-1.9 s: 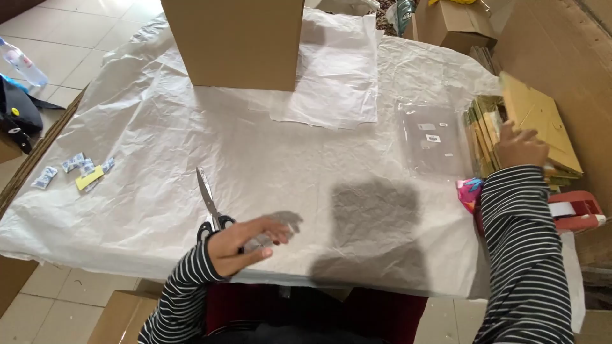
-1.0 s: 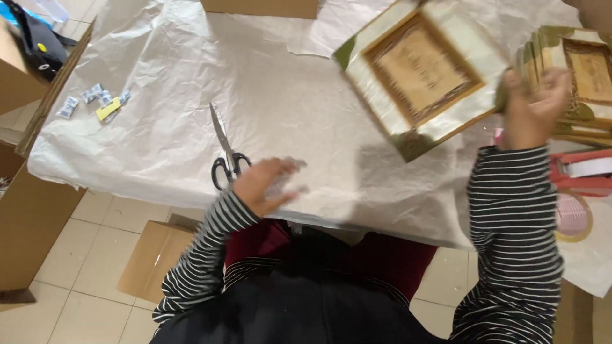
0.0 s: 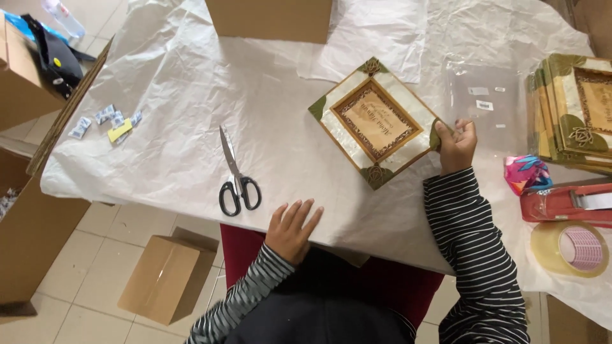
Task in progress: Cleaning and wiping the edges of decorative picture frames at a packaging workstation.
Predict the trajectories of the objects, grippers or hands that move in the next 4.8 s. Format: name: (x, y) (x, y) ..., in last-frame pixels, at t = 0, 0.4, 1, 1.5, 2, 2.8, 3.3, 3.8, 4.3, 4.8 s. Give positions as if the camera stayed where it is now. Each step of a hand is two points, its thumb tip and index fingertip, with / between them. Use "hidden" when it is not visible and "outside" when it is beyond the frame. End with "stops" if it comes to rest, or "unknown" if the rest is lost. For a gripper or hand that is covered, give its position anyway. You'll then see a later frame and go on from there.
ornate picture frame with green corners: (376, 121) (376, 122) (377, 123) (383, 126) (369, 133) (368, 129) (370, 125) (373, 127) (367, 131) (364, 130)
black-handled scissors: (235, 174) (233, 168) (216, 142) (208, 156) stops
pink and blue multicolored cloth: (526, 174) (526, 174) (526, 174) (526, 174) (526, 174) (545, 128) (354, 108) (344, 120) (359, 104) (376, 119)
left hand: (311, 233)/(322, 211) (271, 198)/(243, 167) (221, 151)/(222, 137) (351, 108)/(338, 81) (341, 102)/(327, 97) (335, 96)/(326, 97) (330, 95)/(324, 97) (334, 101)/(324, 102) stops
right hand: (442, 121)/(458, 124) (429, 127)/(441, 128) (423, 125)/(441, 126) (430, 125)/(444, 123) (427, 126)/(436, 120) (534, 134)/(566, 120) (350, 118)/(355, 106) (330, 149)/(337, 120) (340, 128)/(356, 99) (339, 151)/(372, 114)

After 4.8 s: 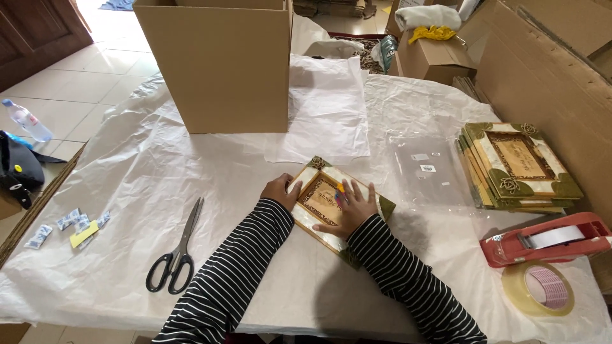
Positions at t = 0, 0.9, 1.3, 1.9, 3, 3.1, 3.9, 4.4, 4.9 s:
pink and blue multicolored cloth: (340, 195) (312, 199) (315, 201) (320, 192) (314, 197) (316, 195) (343, 197) (321, 211) (317, 201)
right hand: (312, 228)/(336, 190) (298, 246)/(300, 199) (301, 247)/(309, 203) (308, 225)/(315, 194) (302, 230)/(307, 200) (306, 225)/(309, 197) (314, 224)/(344, 194) (307, 221)/(320, 210) (306, 220)/(311, 193)

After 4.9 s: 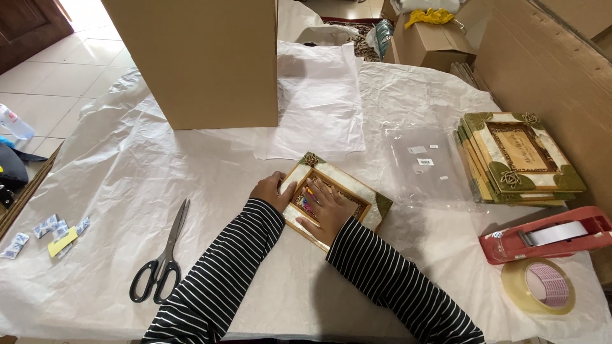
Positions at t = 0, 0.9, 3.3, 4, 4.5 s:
ornate picture frame with green corners: (331, 201) (330, 201) (327, 214) (333, 206) (333, 214)
pink and blue multicolored cloth: (308, 199) (309, 195) (319, 203) (326, 189) (347, 186)
left hand: (296, 183)/(286, 181) (296, 184)/(285, 181) (243, 146)/(244, 146) (297, 200)/(277, 193) (297, 206)/(280, 202)
right hand: (297, 220)/(302, 191) (303, 211)/(309, 190) outside (334, 199)/(330, 194) (345, 192)/(349, 186)

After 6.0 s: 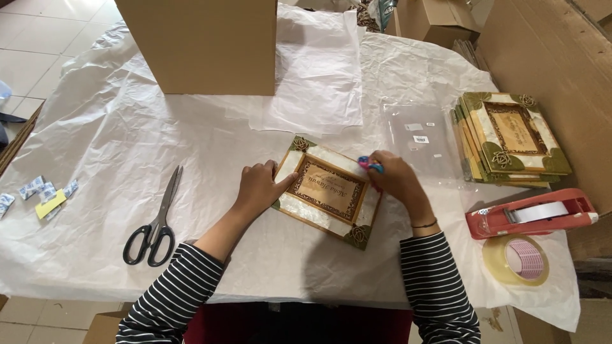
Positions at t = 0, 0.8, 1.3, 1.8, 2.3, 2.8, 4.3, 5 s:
pink and blue multicolored cloth: (370, 166) (378, 171) (361, 159) (333, 163) (313, 141) (300, 152) (275, 207) (322, 223)
right hand: (366, 173)/(368, 168) (369, 176)/(373, 171) (361, 157)/(360, 155) (334, 173)/(326, 159) (315, 147)/(305, 138) (310, 157)/(299, 148) (282, 208)/(280, 210) (326, 229)/(320, 229)

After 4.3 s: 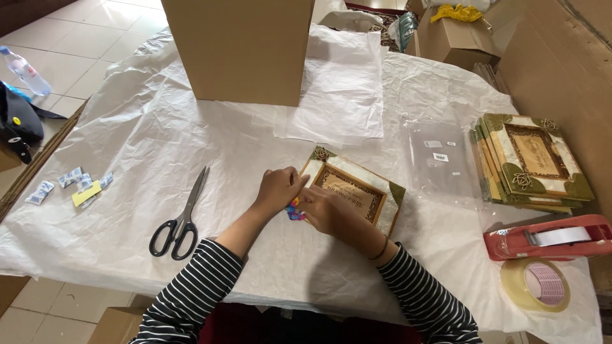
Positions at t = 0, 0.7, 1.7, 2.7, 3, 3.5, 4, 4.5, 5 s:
pink and blue multicolored cloth: (296, 210) (341, 230) (375, 249) (382, 233) (377, 198) (371, 206) (367, 225) (373, 185) (355, 172)
left hand: (310, 175)/(295, 188) (318, 184)/(295, 187) stops
right hand: (304, 211)/(301, 213) (345, 236)/(338, 235) (369, 243)/(364, 241) (378, 230)/(381, 225) (380, 203)/(382, 199) (367, 215)/(375, 213) (368, 231)/(365, 230) (381, 192)/(378, 189) (350, 189)/(345, 178)

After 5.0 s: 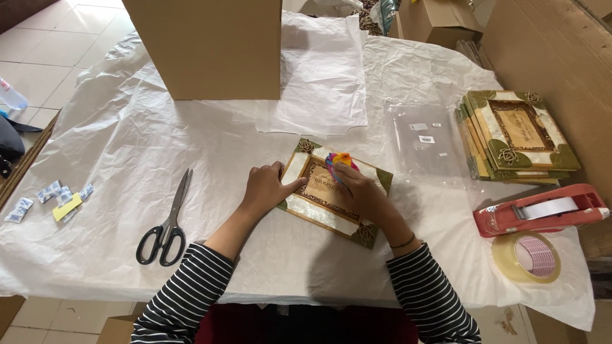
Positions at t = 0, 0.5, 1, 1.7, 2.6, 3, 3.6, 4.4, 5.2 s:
ornate picture frame with green corners: (334, 190) (334, 190) (334, 189) (330, 170) (352, 142) (347, 137) (333, 138) (319, 178) (319, 178)
pink and blue multicolored cloth: (339, 163) (351, 168) (361, 175) (366, 172) (371, 171) (368, 172) (342, 185) (327, 213) (299, 185)
left hand: (307, 181)/(284, 177) (307, 181)/(284, 177) (306, 179)/(283, 180) (291, 167)/(271, 128) (320, 193)/(315, 183) (309, 186)/(304, 177) (283, 177)/(279, 166) (261, 159)/(272, 163) (275, 184)/(272, 165)
right hand: (336, 182)/(331, 171) (349, 179)/(353, 178) (366, 183)/(368, 176) (352, 177)/(367, 172) (363, 163)/(372, 171) (383, 159)/(375, 177) (346, 172)/(348, 184) (319, 225)/(329, 197) (296, 219)/(300, 196)

